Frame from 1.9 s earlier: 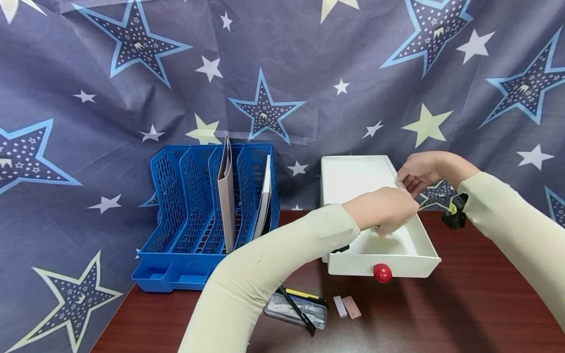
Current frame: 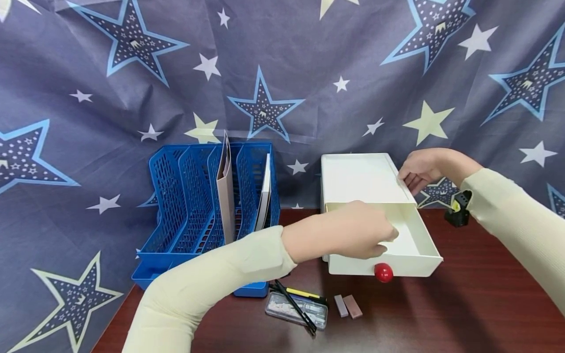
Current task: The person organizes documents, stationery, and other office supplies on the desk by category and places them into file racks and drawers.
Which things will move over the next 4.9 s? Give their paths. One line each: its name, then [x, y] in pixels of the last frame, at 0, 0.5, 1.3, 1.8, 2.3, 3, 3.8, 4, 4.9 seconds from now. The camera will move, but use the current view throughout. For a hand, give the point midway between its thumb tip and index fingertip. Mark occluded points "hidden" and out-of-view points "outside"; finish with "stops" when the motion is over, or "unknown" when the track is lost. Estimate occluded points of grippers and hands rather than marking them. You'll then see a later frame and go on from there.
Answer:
left hand: [376, 244] [374, 257] [384, 304] [374, 329] [361, 325] [347, 313] [350, 316] [351, 322] [352, 336]

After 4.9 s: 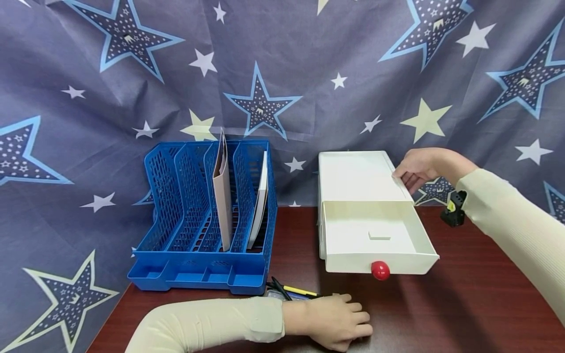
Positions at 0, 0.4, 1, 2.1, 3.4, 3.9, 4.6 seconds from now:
left hand: [349, 333] [349, 333] [348, 332] [351, 329] [351, 328] [358, 316] [363, 286]

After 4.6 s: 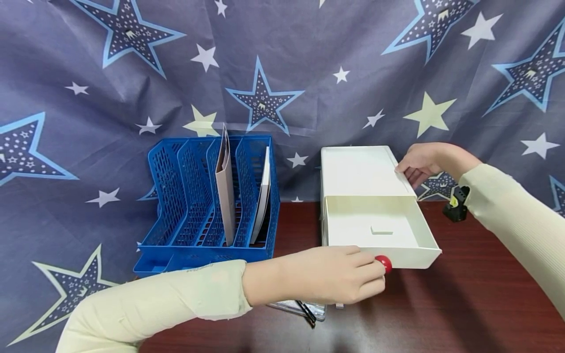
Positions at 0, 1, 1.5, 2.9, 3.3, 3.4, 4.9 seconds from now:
pink eraser: hidden hidden [368, 205] [383, 194] [381, 201] [380, 202] [360, 220]
left hand: [365, 279] [358, 214] [357, 203] [375, 195] [371, 201] [369, 201] [357, 212]

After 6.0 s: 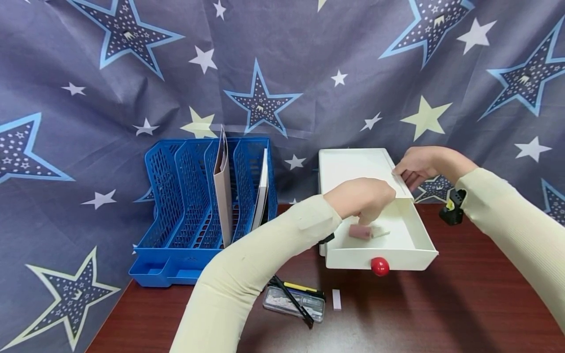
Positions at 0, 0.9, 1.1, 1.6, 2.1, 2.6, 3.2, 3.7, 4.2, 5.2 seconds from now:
left hand: [358, 212] [361, 221] [363, 219] [377, 219] [382, 239] [382, 269] [381, 323] [372, 342] [350, 327] [333, 307]

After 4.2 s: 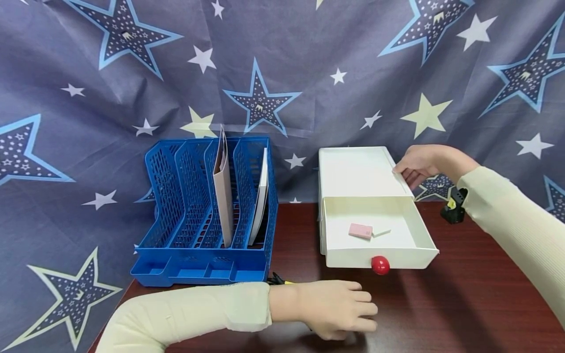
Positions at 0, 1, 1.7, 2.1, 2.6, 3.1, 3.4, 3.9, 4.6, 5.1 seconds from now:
left hand: [351, 326] [334, 306] [334, 304] [337, 309] stops

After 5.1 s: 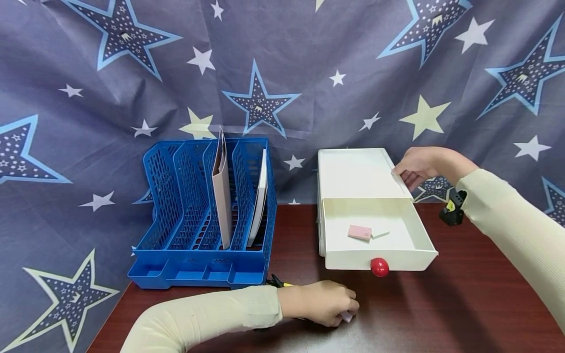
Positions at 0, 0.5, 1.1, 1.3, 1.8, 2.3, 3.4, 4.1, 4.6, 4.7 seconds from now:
light purple eraser: [346, 316] [347, 318] [347, 319] [348, 319] [351, 325] hidden [350, 231] [358, 202] [372, 204] [375, 204]
left hand: [337, 315] [335, 313] [336, 315] [336, 314] [340, 317] [346, 320] [345, 234] [349, 205] [360, 202] [362, 201]

